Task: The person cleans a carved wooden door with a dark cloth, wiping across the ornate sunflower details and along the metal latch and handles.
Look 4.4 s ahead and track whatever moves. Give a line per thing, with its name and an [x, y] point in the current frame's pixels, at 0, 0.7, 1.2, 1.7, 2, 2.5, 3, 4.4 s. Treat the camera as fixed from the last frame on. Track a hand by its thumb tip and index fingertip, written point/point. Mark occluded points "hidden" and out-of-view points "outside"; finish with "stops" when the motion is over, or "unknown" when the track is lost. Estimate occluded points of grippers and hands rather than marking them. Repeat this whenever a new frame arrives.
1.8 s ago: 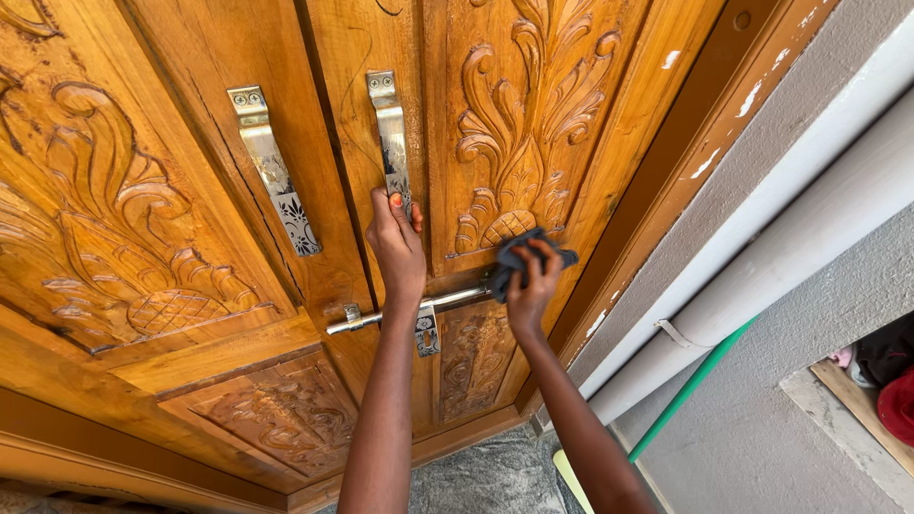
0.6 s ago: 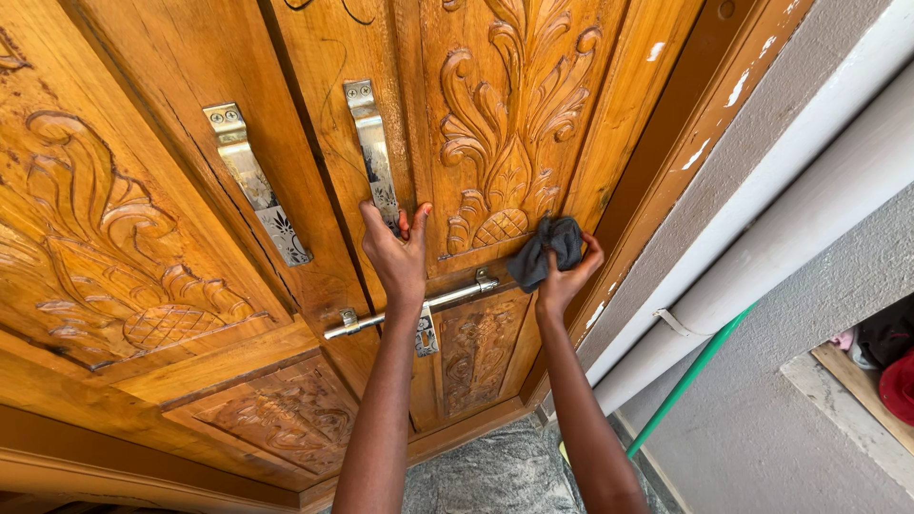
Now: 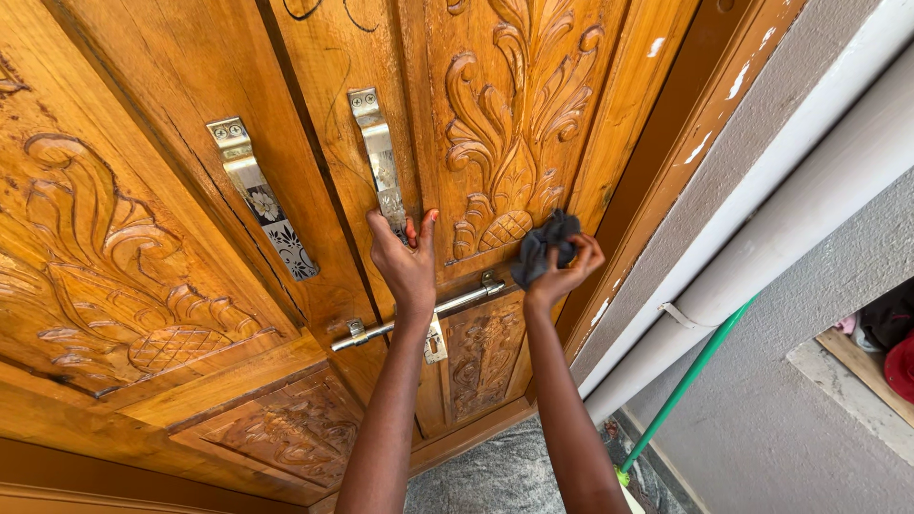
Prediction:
dark grey cloth: [544, 248] [461, 273] [565, 228] [620, 72] [577, 182] [590, 170] [636, 20] [646, 22]
left hand: [433, 213]/[400, 219] [432, 210]/[401, 218] [422, 214]/[388, 215] [399, 209]/[379, 212] [392, 209]/[371, 212] [424, 193]/[387, 178] [554, 154]/[574, 91] [564, 148]/[570, 89]
right hand: [561, 241]/[573, 238] [453, 293]/[458, 273] [564, 239]/[572, 220] [617, 95]/[623, 56] [576, 197]/[577, 173] [580, 193]/[591, 152] [626, 66]/outside [641, 70]/[643, 0]

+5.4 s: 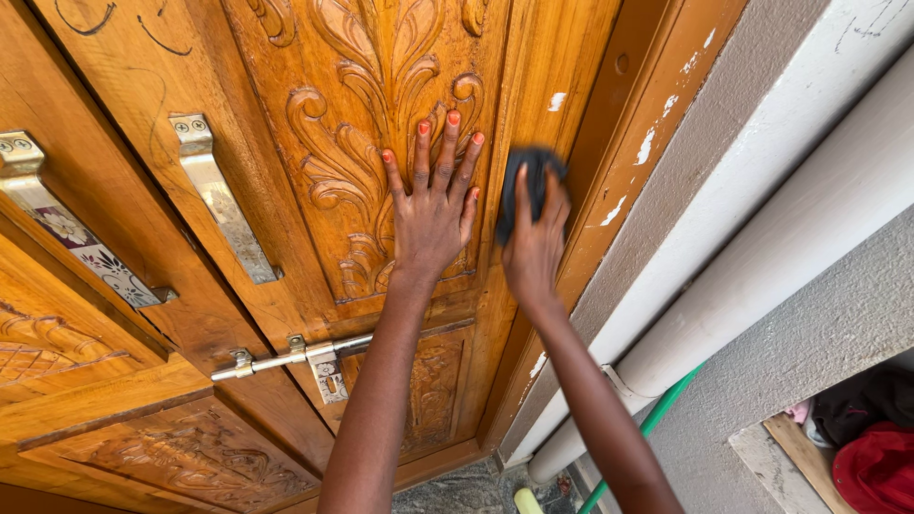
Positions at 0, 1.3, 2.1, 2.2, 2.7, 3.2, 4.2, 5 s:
dark grey cloth: [528, 188] [512, 260] [693, 35] [675, 48] [620, 166] [562, 273] [618, 117] [658, 60]
right hand: [518, 224]/[522, 169] [512, 285]/[504, 245] [667, 80]/outside [656, 99]/[650, 27] [600, 201]/[599, 150] [553, 290]/[547, 260] [592, 120]/[588, 99] [627, 75]/[600, 45]

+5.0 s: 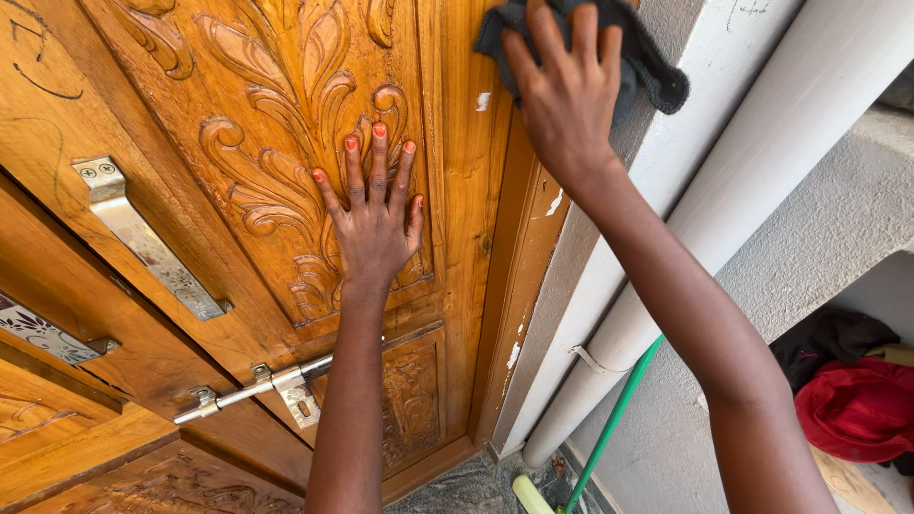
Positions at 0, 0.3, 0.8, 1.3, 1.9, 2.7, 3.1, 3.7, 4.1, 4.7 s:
dark grey cloth: [578, 50] [554, 156] [542, 245] [596, 79] [559, 166] [585, 100] [556, 131] hidden hidden [492, 92]
right hand: [552, 67]/[522, 40] [512, 174]/[495, 157] [515, 269]/[486, 259] [532, 94]/[524, 82] [528, 188]/[513, 170] [588, 116]/[602, 50] [542, 155]/[524, 115] unknown

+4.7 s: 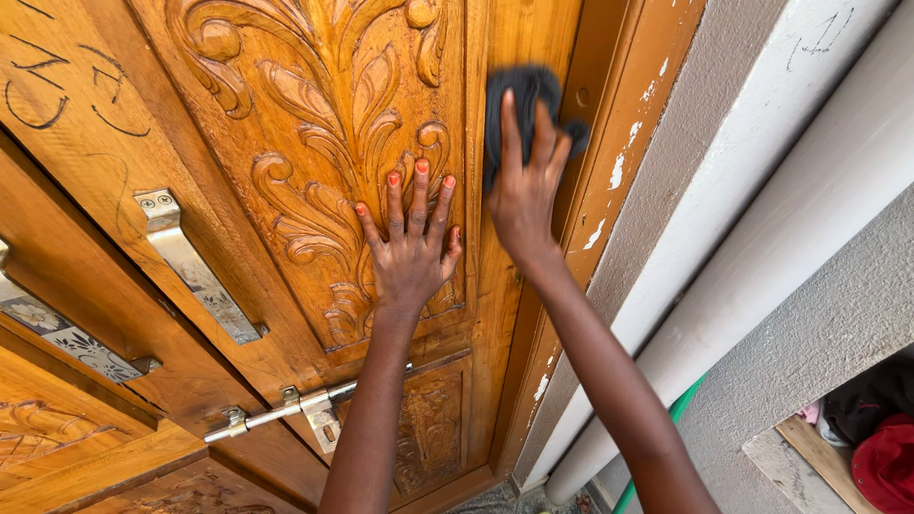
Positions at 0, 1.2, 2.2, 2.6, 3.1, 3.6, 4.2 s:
dark grey cloth: [528, 121] [525, 102] [528, 87] [531, 53] [515, 156] [504, 209] [518, 27]
left hand: [454, 226]/[450, 181] [451, 222]/[448, 179] [449, 221]/[444, 179] [446, 222]/[442, 180] [448, 225]/[444, 182] [445, 223]/[439, 180] [433, 222]/[430, 180]
right hand: [524, 161]/[510, 102] [532, 147]/[506, 77] [517, 132]/[517, 51] [559, 68]/outside [501, 178]/[504, 123] [499, 232]/[491, 175] [528, 15]/outside

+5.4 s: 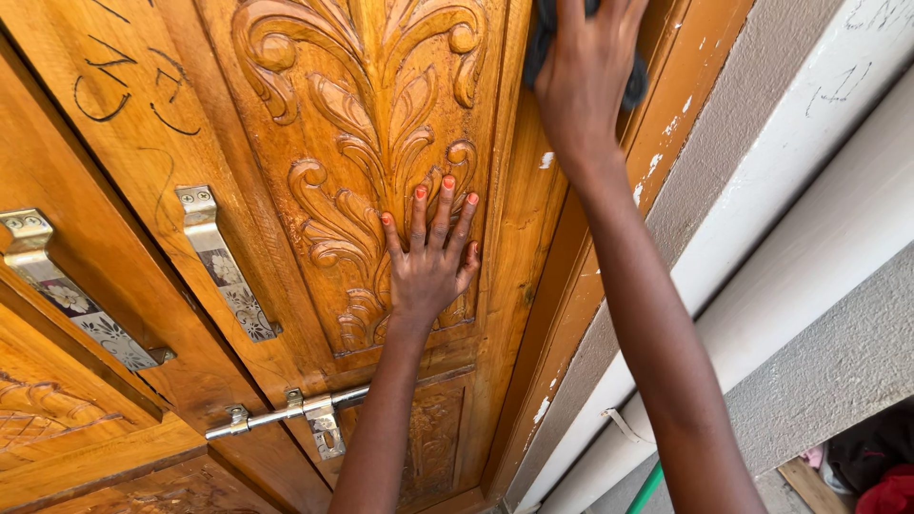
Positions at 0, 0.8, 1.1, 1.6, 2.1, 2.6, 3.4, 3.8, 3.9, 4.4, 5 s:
dark grey cloth: [581, 43] [550, 65] [546, 88] [539, 123] [520, 271] [531, 207] [514, 290] [513, 282] [517, 265] [515, 242] [504, 337]
right hand: [583, 32]/outside [533, 45]/[532, 13] unknown

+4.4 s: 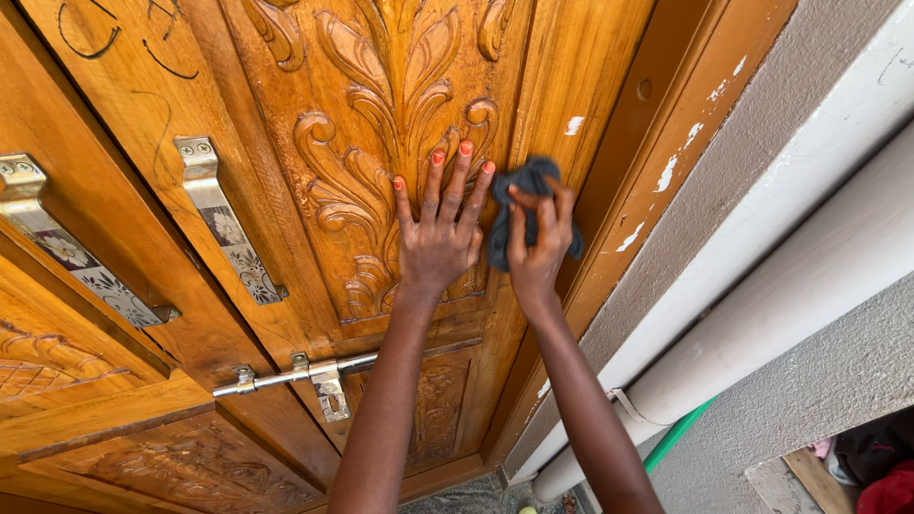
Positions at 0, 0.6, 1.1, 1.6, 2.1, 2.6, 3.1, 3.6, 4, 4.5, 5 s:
dark grey cloth: [531, 211] [508, 311] [530, 208] [527, 208] [505, 303] [479, 317] [436, 336] [466, 324] [416, 338] [459, 325] [429, 307]
left hand: [464, 213]/[489, 168] [462, 212]/[487, 165] [465, 208]/[486, 162] [430, 214]/[454, 177] [399, 256]/[395, 222] [395, 260]/[391, 227] [399, 263]/[396, 228] [402, 266]/[389, 234] [355, 278]/[347, 246] [327, 293]/[344, 264] [345, 304]/[319, 300]
right hand: [520, 205]/[520, 197] [498, 304]/[499, 304] [519, 202]/[521, 196] [517, 202]/[516, 199] [492, 295]/[494, 293] [466, 308]/[472, 302] [419, 330]/[423, 321] [459, 310]/[462, 304] [395, 331]/[400, 322] [447, 312]/[453, 305] [408, 297]/[413, 288]

